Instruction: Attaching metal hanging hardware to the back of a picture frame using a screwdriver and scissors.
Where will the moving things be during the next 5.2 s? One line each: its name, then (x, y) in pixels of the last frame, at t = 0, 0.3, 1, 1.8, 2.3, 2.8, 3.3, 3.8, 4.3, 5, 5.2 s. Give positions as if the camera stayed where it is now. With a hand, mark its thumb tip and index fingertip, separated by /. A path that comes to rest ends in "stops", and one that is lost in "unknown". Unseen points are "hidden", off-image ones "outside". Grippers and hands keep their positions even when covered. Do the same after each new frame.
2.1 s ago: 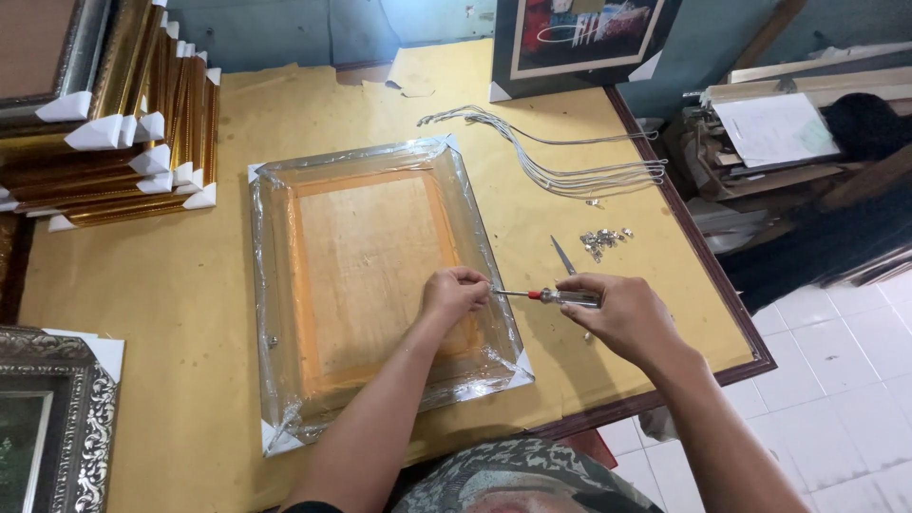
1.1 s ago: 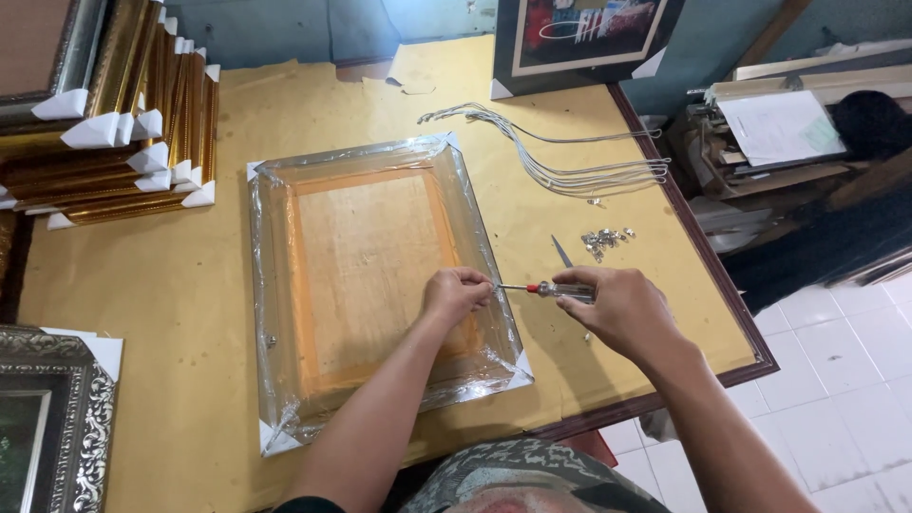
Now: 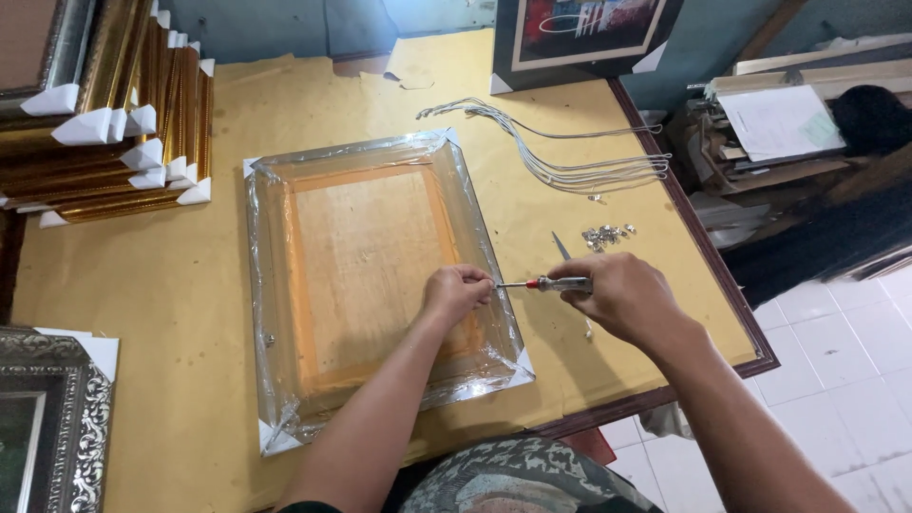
screwdriver with clear handle and red collar: (544, 284) (540, 279) (525, 270) (521, 273) (519, 271) (514, 260) (517, 264) (518, 265) (518, 278) (520, 282) (524, 286)
right hand: (573, 296)/(557, 281) (569, 289)/(549, 277) (552, 266)/(530, 270) (551, 274)/(524, 282) (544, 268)/(520, 275) (536, 250)/(512, 261) (541, 257)/(518, 268) (542, 259)/(517, 270) (515, 271)/(533, 274) (523, 278)/(531, 272) (519, 287)/(547, 261)

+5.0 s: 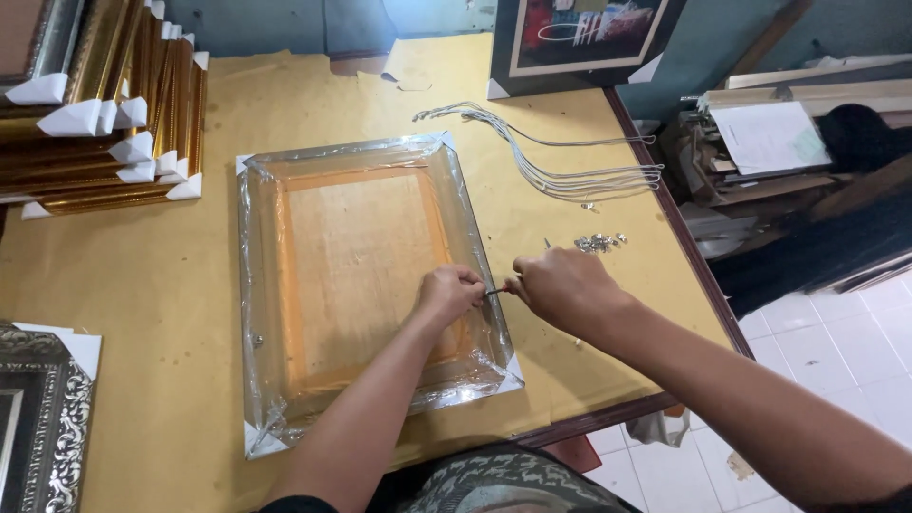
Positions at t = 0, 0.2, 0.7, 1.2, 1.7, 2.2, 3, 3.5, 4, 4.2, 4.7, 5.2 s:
screwdriver with clear handle and red collar: (513, 288) (516, 292) (519, 289) (518, 291) (518, 292) (523, 296) (524, 283) (525, 283) (526, 286) (528, 280) stops
right hand: (516, 284)/(523, 278) (512, 293)/(540, 268) (520, 277)/(540, 277) (524, 292)/(527, 288) (543, 301)/(520, 297) (561, 313)/(527, 305) (532, 276)/(532, 279) (538, 266)/(537, 266) (537, 282)/(533, 274) (528, 267)/(537, 246) (539, 256)/(549, 263) (537, 263)/(545, 265)

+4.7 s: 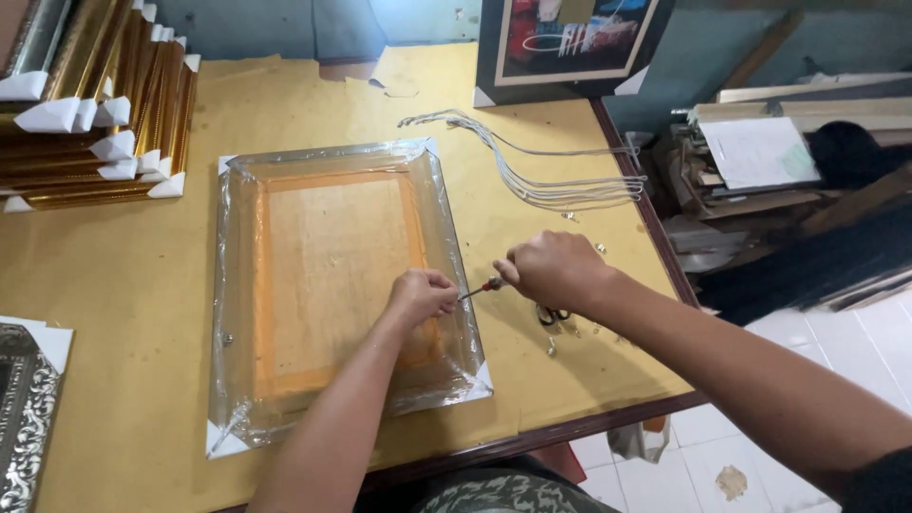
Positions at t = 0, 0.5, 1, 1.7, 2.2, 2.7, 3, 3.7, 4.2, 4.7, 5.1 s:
right hand: (502, 265)/(515, 272) (502, 272)/(511, 274) (498, 272)/(494, 277) (499, 282)/(505, 282) (519, 294)/(489, 293) (526, 297)/(493, 285) (498, 273)/(514, 284) (481, 283)/(498, 259) (499, 270)/(509, 268) (503, 268)/(508, 269) (496, 275)/(496, 269)

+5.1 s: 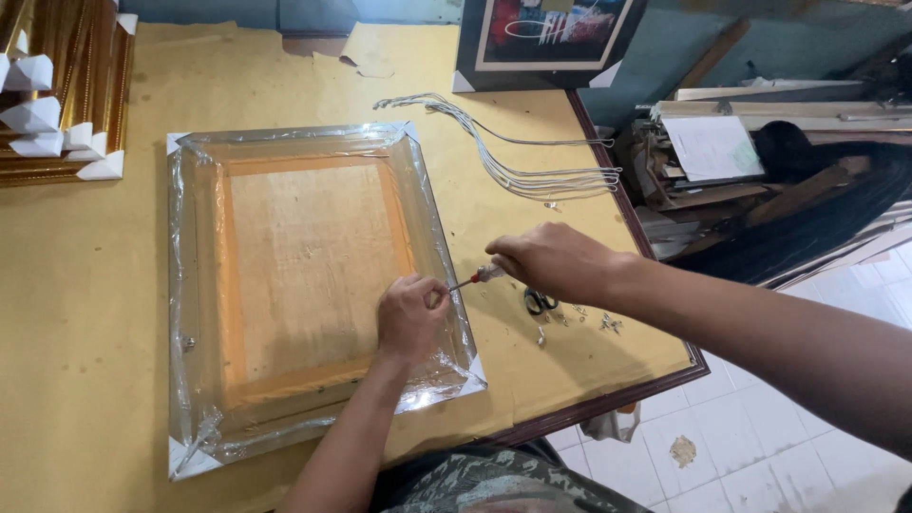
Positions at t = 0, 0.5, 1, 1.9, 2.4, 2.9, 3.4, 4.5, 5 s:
right hand: (499, 261)/(496, 255) (501, 271)/(488, 259) (508, 275)/(489, 267) (524, 264)/(498, 264) (519, 257)/(489, 257) (525, 276)/(479, 244) (511, 279)/(491, 234) (526, 284)/(497, 240) (506, 282)/(495, 243)

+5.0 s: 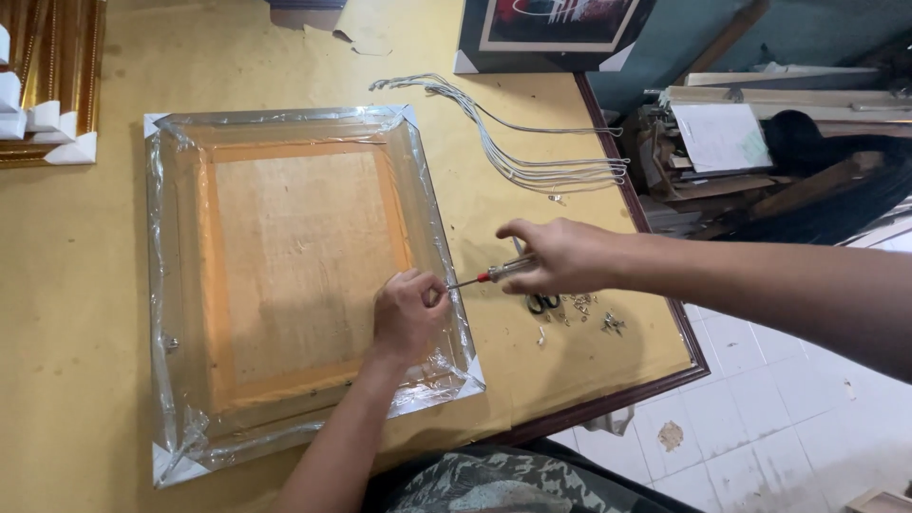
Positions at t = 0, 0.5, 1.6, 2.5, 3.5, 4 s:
right hand: (511, 285)/(500, 241) (513, 274)/(506, 236) (489, 279)/(500, 251) (502, 290)/(488, 290) (531, 292)/(505, 289) (503, 284)/(498, 256)

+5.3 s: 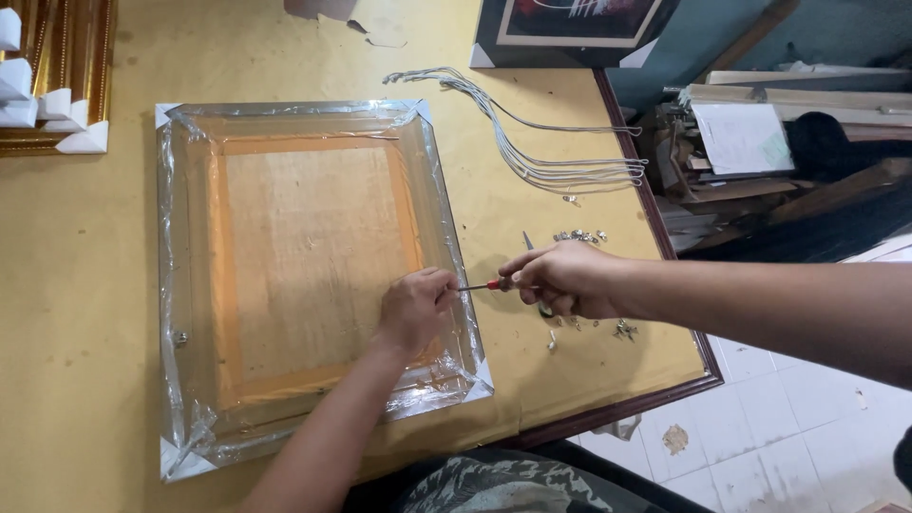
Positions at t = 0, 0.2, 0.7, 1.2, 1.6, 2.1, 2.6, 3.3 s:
right hand: (519, 279)/(501, 273) (540, 285)/(504, 271) (523, 279)/(502, 279) (528, 302)/(508, 302) (516, 284)/(504, 279) (517, 296)/(499, 296) (505, 301)/(498, 285) (510, 297)/(493, 306)

